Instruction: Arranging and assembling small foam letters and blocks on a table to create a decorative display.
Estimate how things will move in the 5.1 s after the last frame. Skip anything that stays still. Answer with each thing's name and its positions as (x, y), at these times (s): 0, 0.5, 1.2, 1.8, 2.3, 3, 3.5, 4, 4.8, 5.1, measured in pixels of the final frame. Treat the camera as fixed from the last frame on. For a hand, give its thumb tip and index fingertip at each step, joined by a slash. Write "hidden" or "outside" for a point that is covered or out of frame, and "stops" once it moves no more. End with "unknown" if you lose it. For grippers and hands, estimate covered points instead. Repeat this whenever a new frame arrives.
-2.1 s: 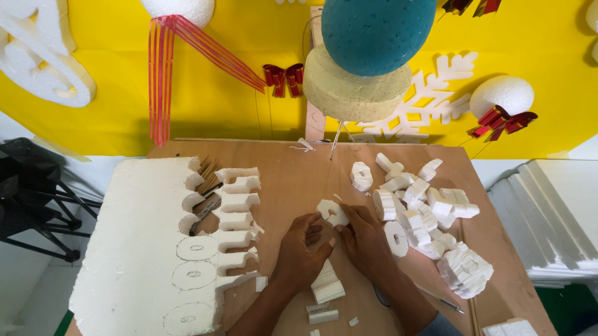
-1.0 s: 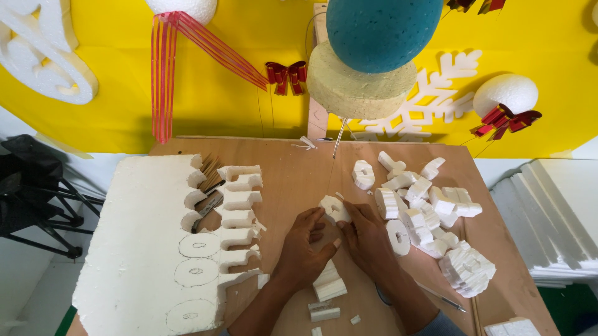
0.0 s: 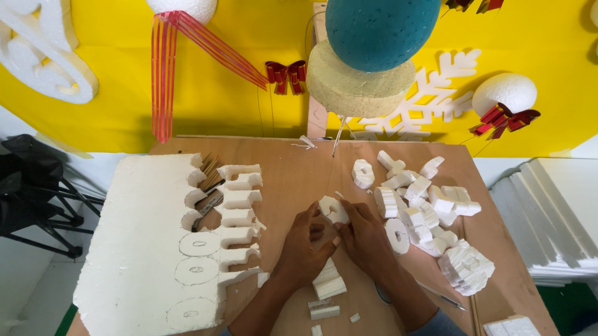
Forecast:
large foam letter O with a slit: (334, 210) (329, 209) (333, 215) (333, 229) (335, 231) (349, 241) (347, 246) (350, 233) (355, 244) (353, 252)
ridged foam block: (329, 281) (329, 281) (329, 281) (329, 281) (329, 281) (329, 281) (328, 278) (330, 261) (330, 246) (330, 237)
left hand: (336, 239)/(316, 202) (336, 241)/(318, 202) (336, 241)/(322, 209) (325, 230)/(321, 210) (323, 236)/(321, 215) (320, 260)/(318, 238) (329, 270)/(323, 248) (324, 252)/(320, 234) (316, 234)/(323, 220) (315, 230)/(317, 216)
right hand: (340, 224)/(342, 198) (335, 227)/(332, 202) (340, 228)/(337, 207) (341, 246)/(341, 217) (343, 243)/(341, 225) (365, 239)/(356, 230) (358, 239)/(361, 240) (365, 240)/(358, 225) (368, 236)/(361, 236) (361, 244)/(360, 243)

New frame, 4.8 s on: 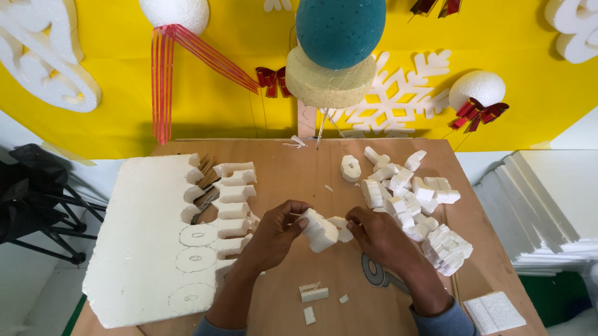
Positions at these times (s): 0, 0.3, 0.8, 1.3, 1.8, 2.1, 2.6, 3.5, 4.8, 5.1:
large foam letter O with a slit: (342, 229) (340, 236) (341, 245) (341, 245) (334, 240) (340, 223) (347, 220) (340, 231) (344, 239) (344, 239)
ridged foam block: (319, 231) (318, 223) (318, 224) (318, 216) (302, 203) (302, 206) (309, 212) (311, 226) stops
small foam letter O: (350, 168) (350, 168) (350, 168) (350, 168) (350, 168) (350, 168) (350, 168) (350, 168) (347, 166) (344, 149)
left hand: (306, 221)/(312, 209) (305, 218)/(307, 205) (306, 214)/(308, 209) (312, 218)/(305, 200) (294, 205)/(283, 196) (294, 204)/(286, 195) (299, 207)/(295, 198) (304, 214)/(304, 208) stops
right hand: (354, 222)/(347, 222) (348, 229)/(347, 229) (345, 220)/(342, 223) (335, 220)/(332, 214) (335, 248)/(330, 228) (339, 230)/(335, 211) (343, 227)/(343, 209) (335, 237)/(340, 219) (338, 167)/(351, 151) (338, 151)/(347, 125)

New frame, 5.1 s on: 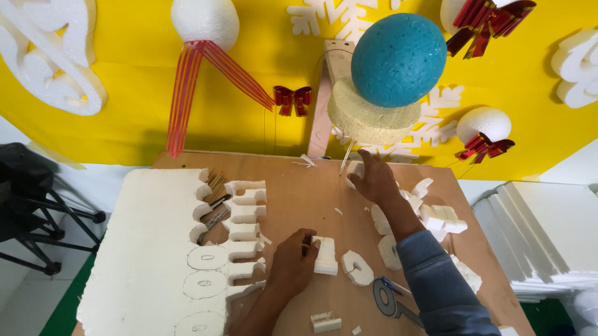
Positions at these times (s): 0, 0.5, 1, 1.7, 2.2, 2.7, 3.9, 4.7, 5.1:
small foam letter O: (380, 219) (380, 219) (380, 219) (380, 219) (380, 219) (371, 186) stops
foam letter L: hidden hidden hidden hidden hidden hidden (389, 199) (365, 173) (334, 170)
right hand: (349, 176)/(359, 150) (353, 177)/(361, 160) (361, 168)/(368, 154) (361, 176)/(359, 168) (366, 213)/(381, 207) (375, 175)/(377, 173) (396, 197)/(397, 188) (371, 174)/(381, 172) (325, 180)/(346, 174)

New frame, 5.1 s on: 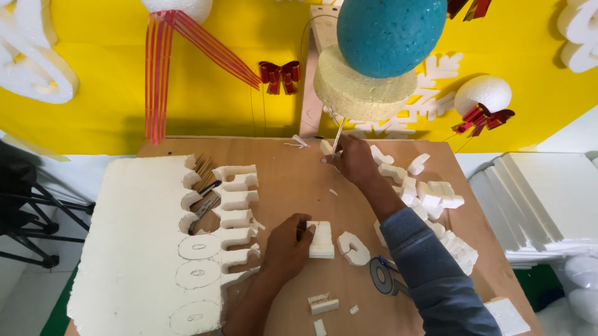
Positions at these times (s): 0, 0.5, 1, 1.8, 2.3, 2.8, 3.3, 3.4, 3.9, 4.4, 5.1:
foam letter L: (393, 173) (393, 173) (393, 173) (393, 173) (393, 173) (393, 173) (393, 173) (390, 169) (390, 159) (414, 146) (400, 152)
right hand: (319, 161)/(341, 153) (355, 156)/(355, 152) (327, 164)/(325, 155) (372, 151)/(371, 143) (403, 154)/(398, 144) (416, 160)/(406, 153) (405, 165)/(399, 162) (399, 170)/(397, 165) (398, 163)/(398, 154) (417, 147)/(421, 118) (417, 144)/(405, 133)

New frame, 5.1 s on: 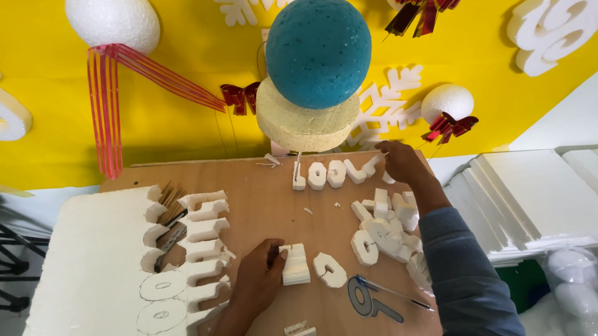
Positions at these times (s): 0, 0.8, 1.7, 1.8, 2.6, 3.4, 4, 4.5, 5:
foam letter L: (381, 202) (381, 202) (381, 202) (381, 202) (381, 202) (387, 194) (405, 169) (396, 174) (397, 177)
right hand: (388, 157)/(375, 146) (379, 169)/(369, 170) (393, 185)/(379, 164) (394, 184)/(377, 162) (387, 181)/(386, 177) (394, 192)/(387, 192) (410, 169)/(406, 166) (396, 187)/(393, 185) (376, 226)/(374, 219)

